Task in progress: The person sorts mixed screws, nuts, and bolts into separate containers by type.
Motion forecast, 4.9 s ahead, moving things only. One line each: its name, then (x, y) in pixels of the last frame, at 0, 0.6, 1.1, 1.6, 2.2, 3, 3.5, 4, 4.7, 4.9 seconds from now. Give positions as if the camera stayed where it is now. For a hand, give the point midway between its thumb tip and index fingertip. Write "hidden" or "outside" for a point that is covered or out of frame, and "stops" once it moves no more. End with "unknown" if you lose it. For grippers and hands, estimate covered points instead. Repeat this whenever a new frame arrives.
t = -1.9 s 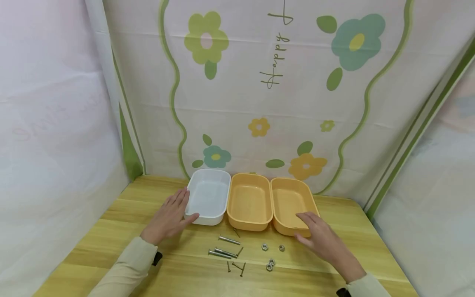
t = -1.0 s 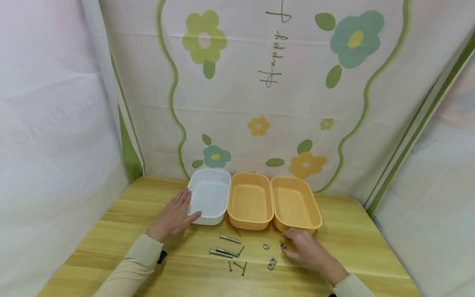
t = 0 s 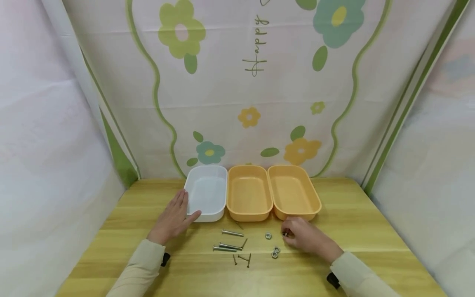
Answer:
small silver hex nut: (285, 233) (286, 233) (278, 226) (264, 216) (245, 204) (223, 198) (217, 198) (209, 205) stops
right hand: (283, 239) (284, 239) (279, 231) (263, 220) (244, 208) (220, 201) (216, 201) (217, 191) (242, 198) (252, 205)

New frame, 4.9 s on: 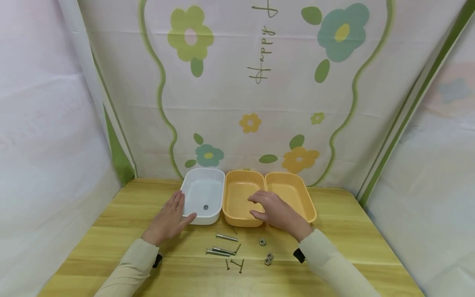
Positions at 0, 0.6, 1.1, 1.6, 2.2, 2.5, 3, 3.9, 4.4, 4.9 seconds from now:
silver hex nut: (269, 257) (269, 257) (269, 257) (270, 256) (271, 253) (270, 246) (264, 234) (242, 217) (233, 207) (225, 200)
right hand: (249, 210) (265, 242) (269, 255) (269, 261) (271, 259) (270, 253) (265, 240) (243, 222) (232, 211) (222, 203)

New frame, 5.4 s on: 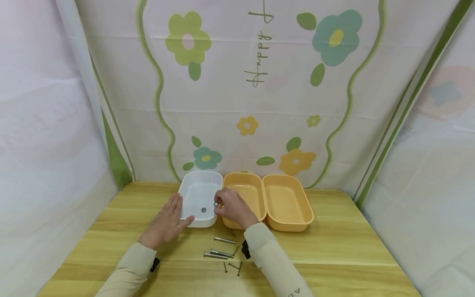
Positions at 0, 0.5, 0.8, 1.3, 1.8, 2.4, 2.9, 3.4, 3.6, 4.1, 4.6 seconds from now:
silver hex nut: (217, 204) (209, 216) stops
silver hex nut: (265, 263) (265, 263) (265, 263) (265, 263) (265, 263) (265, 263) (265, 263) (265, 263) (265, 263) (264, 262) (260, 250)
right hand: (215, 208) (214, 199) (223, 200) (238, 208) (251, 227) (263, 254) (266, 266) (265, 271) (265, 271) (265, 268) (260, 255)

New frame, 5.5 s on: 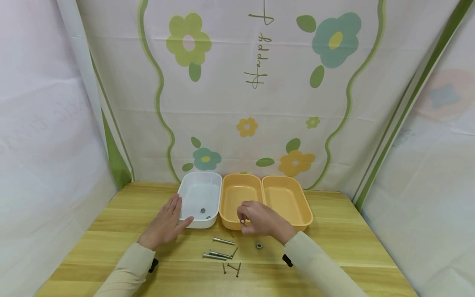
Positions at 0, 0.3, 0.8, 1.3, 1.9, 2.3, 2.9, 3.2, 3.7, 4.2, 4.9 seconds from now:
silver hex nut: (243, 221) (235, 212) (225, 204) (214, 203) (212, 207) stops
right hand: (243, 226) (235, 216) (224, 208) (212, 207) (211, 201) (222, 205) (248, 220) (256, 230) (259, 245) (257, 251) (261, 252)

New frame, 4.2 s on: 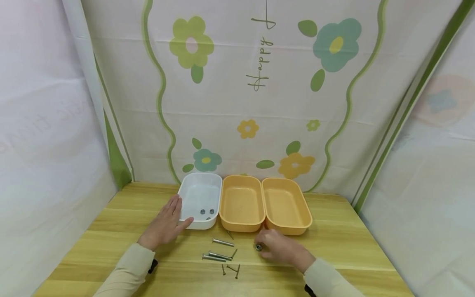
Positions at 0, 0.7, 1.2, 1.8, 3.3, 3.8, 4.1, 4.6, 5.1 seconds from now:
silver hex nut: (258, 247) (260, 247) (257, 237) (233, 221) (210, 201) stops
right hand: (257, 253) (261, 254) (256, 243) (232, 227) (210, 201) (222, 200) (233, 199) (252, 198) (258, 207)

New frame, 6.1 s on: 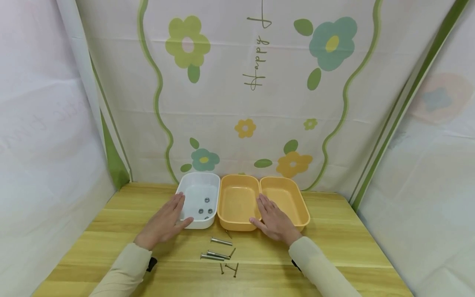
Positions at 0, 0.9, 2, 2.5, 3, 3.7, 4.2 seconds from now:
left hand: (186, 209) (219, 232) (229, 238) (228, 240) (226, 241) (222, 235) (223, 221)

